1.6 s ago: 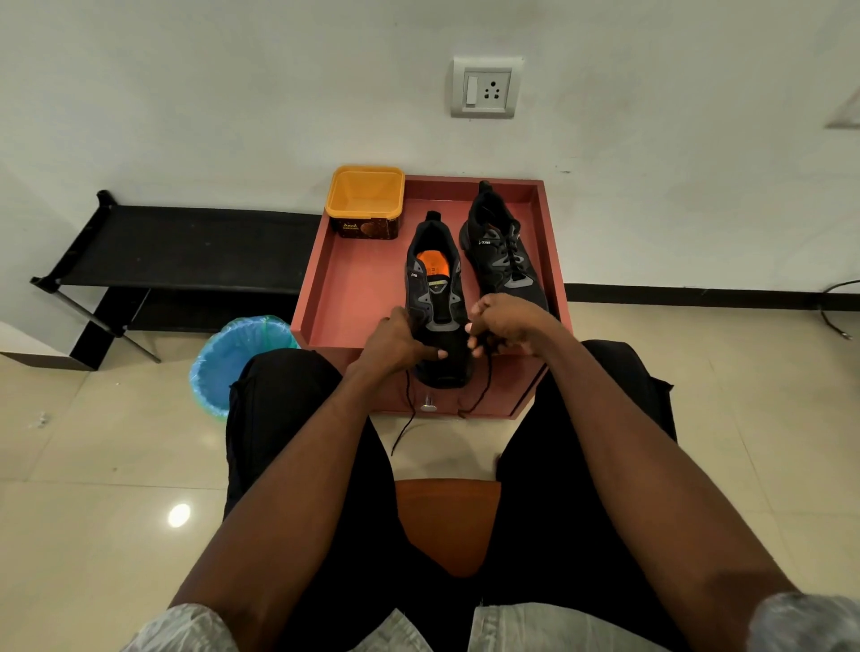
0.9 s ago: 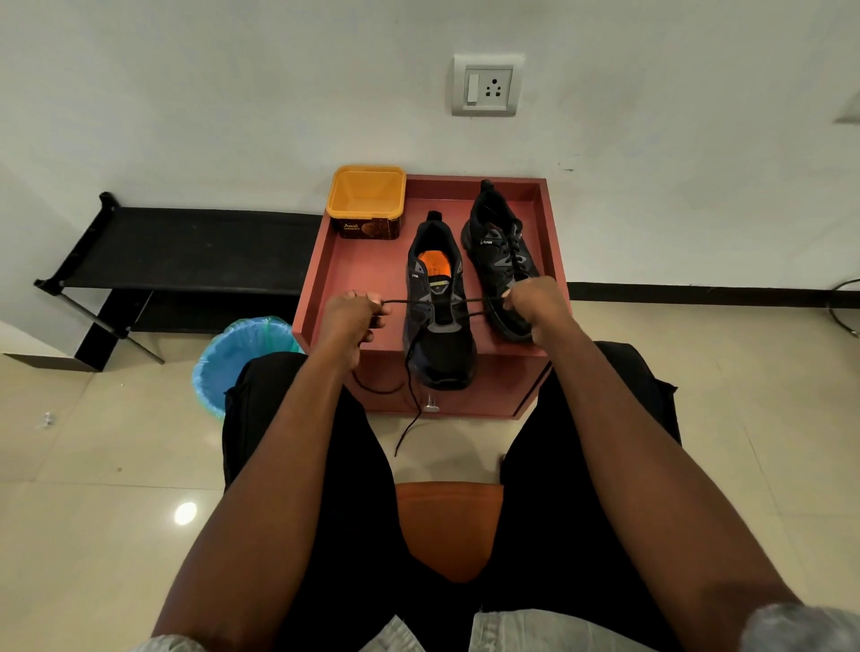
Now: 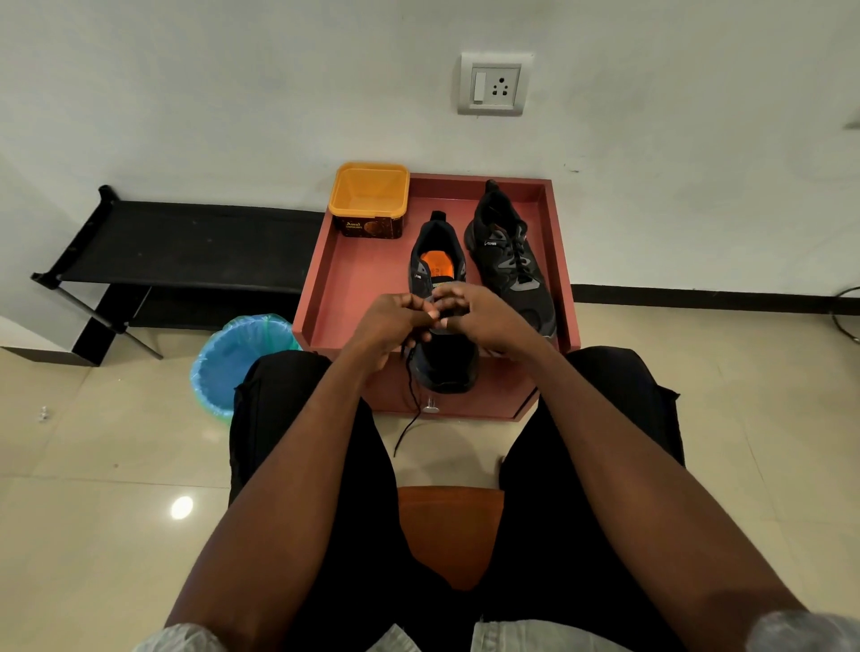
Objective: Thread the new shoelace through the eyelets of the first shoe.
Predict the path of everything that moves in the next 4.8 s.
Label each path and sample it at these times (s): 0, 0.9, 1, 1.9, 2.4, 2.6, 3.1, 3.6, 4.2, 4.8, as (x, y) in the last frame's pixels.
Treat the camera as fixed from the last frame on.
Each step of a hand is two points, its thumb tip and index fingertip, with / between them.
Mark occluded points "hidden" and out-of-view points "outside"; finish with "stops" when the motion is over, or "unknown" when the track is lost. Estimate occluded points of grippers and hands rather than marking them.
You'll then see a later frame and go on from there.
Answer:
black shoelace: (427, 333) (431, 319) (431, 316) (428, 319) (431, 319) (427, 317) (411, 305) (418, 319) (424, 321) (407, 308)
left hand: (432, 319)/(432, 319) (431, 298)/(432, 308) (430, 295)/(432, 307) (417, 316)/(425, 312) (426, 316)/(427, 311) (420, 312)/(425, 313) (305, 275)/(302, 269) (400, 312)/(410, 313) (418, 320)/(424, 321) (351, 306)/(335, 294)
right hand: (442, 329)/(432, 309) (442, 304)/(437, 304) (442, 302)/(438, 304) (432, 316)/(425, 313) (443, 309)/(436, 313) (453, 296)/(442, 292) (463, 295)/(448, 292) (474, 300)/(450, 295) (463, 303)/(448, 296) (461, 306)/(450, 289)

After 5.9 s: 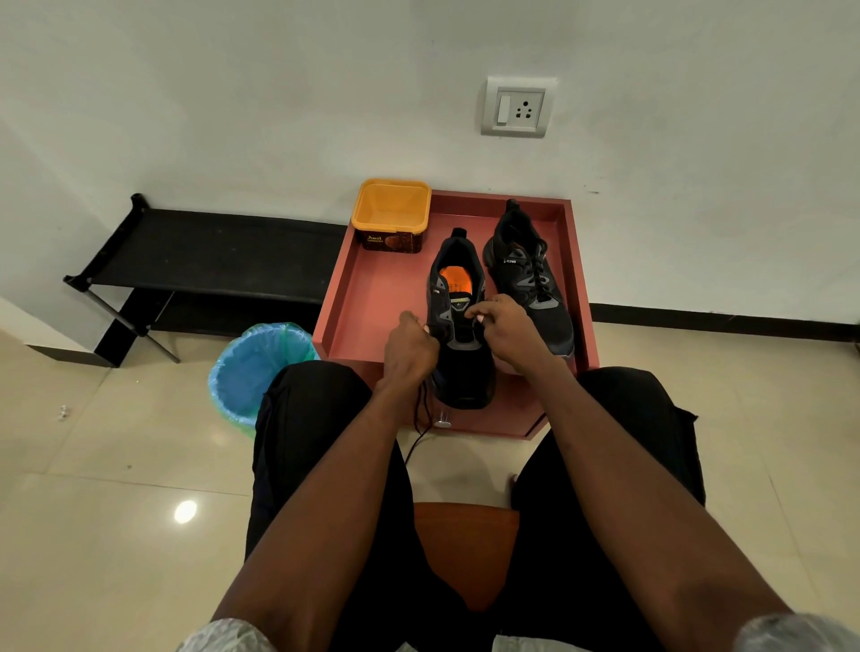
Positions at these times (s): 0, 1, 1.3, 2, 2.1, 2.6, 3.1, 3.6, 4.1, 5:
black shoelace: (435, 337) (442, 353) (470, 328) (471, 320) (468, 311) (467, 325) (475, 309) (481, 327) (479, 336) (478, 326)
left hand: (423, 333)/(420, 330) (428, 333)/(426, 330) (465, 337)/(474, 302) (467, 322)/(468, 307) (453, 315)/(458, 313) (420, 300)/(417, 281) (476, 309)/(479, 303) (460, 320)/(463, 316) (469, 325)/(471, 328) (471, 356)/(461, 305)
right hand: (487, 318)/(468, 319) (449, 341)/(442, 337) (488, 297)/(482, 291) (474, 305)/(479, 309) (482, 300)/(486, 306) (495, 313)/(491, 320) (480, 302)/(483, 316) (496, 319)/(494, 324) (489, 344)/(486, 348) (487, 331)/(482, 336)

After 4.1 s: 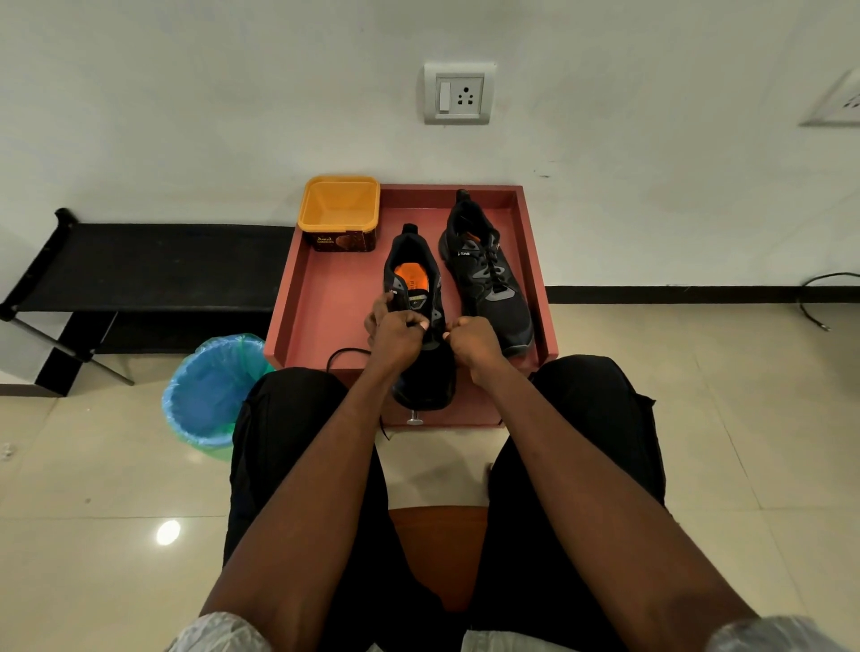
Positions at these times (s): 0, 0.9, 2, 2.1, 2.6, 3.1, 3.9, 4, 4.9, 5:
black shoelace: (438, 333) (434, 324) (460, 317) (460, 321) (455, 320) (443, 324) (422, 338) (421, 338) (399, 349) (398, 366)
left hand: (425, 323)/(428, 326) (430, 356)/(417, 303) (429, 361)/(413, 300) (428, 365)/(413, 300) (429, 369)/(411, 299) (425, 379)/(399, 311) (395, 340)/(390, 341) (392, 347)/(393, 348) (401, 354)/(397, 361) (405, 373)/(410, 377)
right hand: (448, 340)/(446, 344) (444, 328)/(439, 334) (548, 294)/(564, 278) (513, 298)/(523, 273) (511, 302)/(527, 292) (469, 314)/(473, 311) (458, 328)/(457, 323) (459, 329)/(461, 321) (421, 327)/(422, 336) (404, 328)/(401, 333)

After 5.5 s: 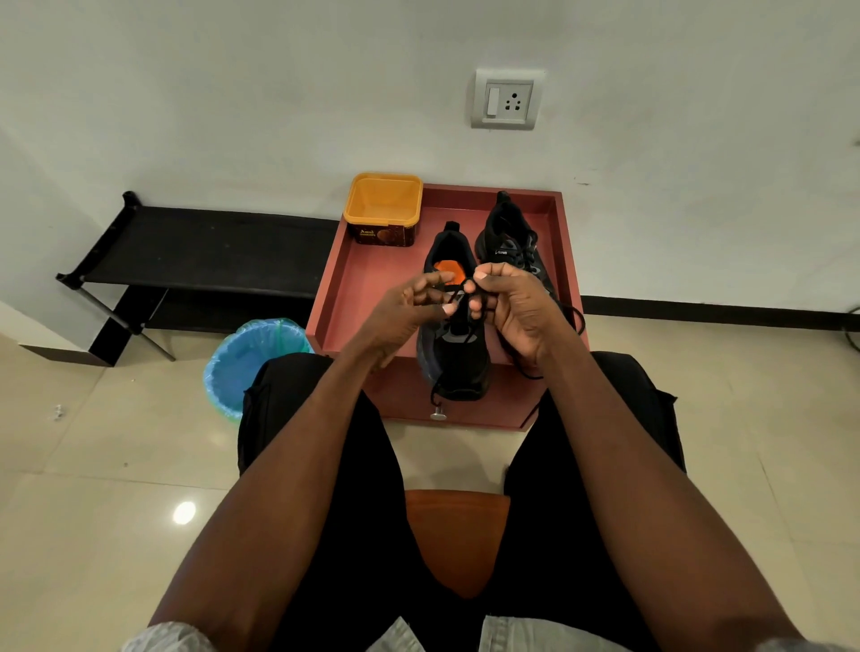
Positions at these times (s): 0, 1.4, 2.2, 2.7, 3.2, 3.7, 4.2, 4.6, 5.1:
black shoelace: (465, 302) (473, 319) (485, 316) (477, 317) (475, 315) (470, 301) (488, 311) (485, 302) (480, 305)
left hand: (448, 311)/(452, 289) (426, 292)/(419, 270) (455, 299)/(456, 300) (462, 307)/(463, 313) (464, 309)/(467, 319) (467, 344)/(452, 291) (467, 346)/(449, 286) stops
right hand: (479, 277)/(479, 273) (488, 300)/(485, 301) (495, 298)/(490, 306) (482, 325)/(480, 325) (475, 321)/(472, 320) (481, 310)/(480, 317) (517, 296)/(519, 277) (557, 281)/(551, 273) (498, 306)/(492, 307)

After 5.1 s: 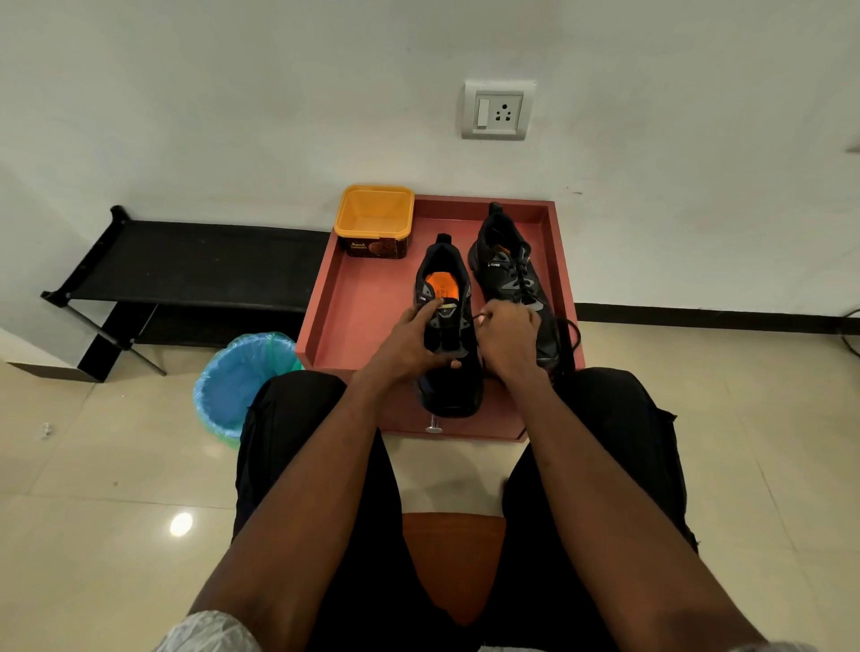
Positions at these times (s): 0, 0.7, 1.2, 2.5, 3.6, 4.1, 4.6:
black shoelace: (473, 320) (476, 318) (473, 332) (443, 292) (437, 311) (440, 314) (435, 325)
left hand: (457, 362)/(438, 298) (456, 364)/(437, 298) (454, 362)/(425, 290) (385, 297)/(393, 289) (419, 319)/(416, 321) (439, 305)/(436, 326) (418, 326)/(424, 327)
right hand: (491, 320)/(485, 321) (501, 313)/(495, 310) (475, 343)/(499, 316) (514, 293)/(513, 291) (462, 315)/(458, 298) (444, 317)/(439, 320) (457, 318)/(453, 318)

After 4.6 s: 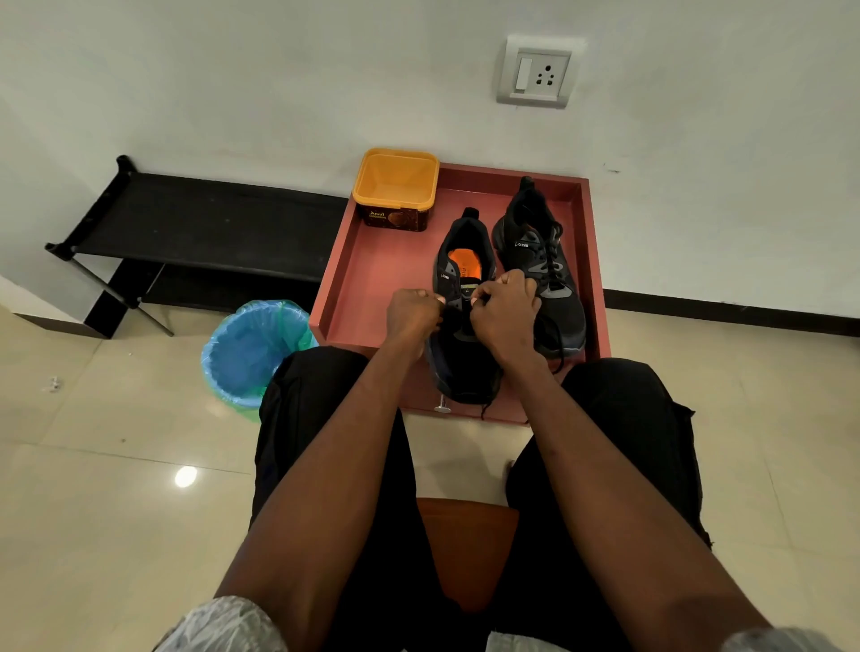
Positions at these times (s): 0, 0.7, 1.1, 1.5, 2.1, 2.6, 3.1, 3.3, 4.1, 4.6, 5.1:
black shoelace: (457, 305) (456, 305) (450, 302) (423, 304) (427, 293) (448, 309) (461, 308) (470, 312) (496, 308) (493, 286) (467, 308)
left hand: (439, 305)/(445, 308) (450, 308)/(451, 310) (424, 298)/(430, 296) (363, 272)/(347, 252) (360, 274)/(359, 267) (427, 300)/(437, 297) (424, 307)/(418, 282) (444, 313)/(445, 308) (418, 313)/(409, 285) (457, 301)/(469, 292) (440, 305)/(440, 303)
right hand: (481, 300)/(476, 300) (466, 304)/(465, 301) (489, 292)/(478, 280) (507, 303)/(480, 281) (505, 312)/(476, 285) (499, 314)/(474, 284) (506, 313)/(494, 293) (494, 325)/(503, 325) (517, 305)/(506, 300) (540, 276)/(530, 279) (524, 294)/(519, 276)

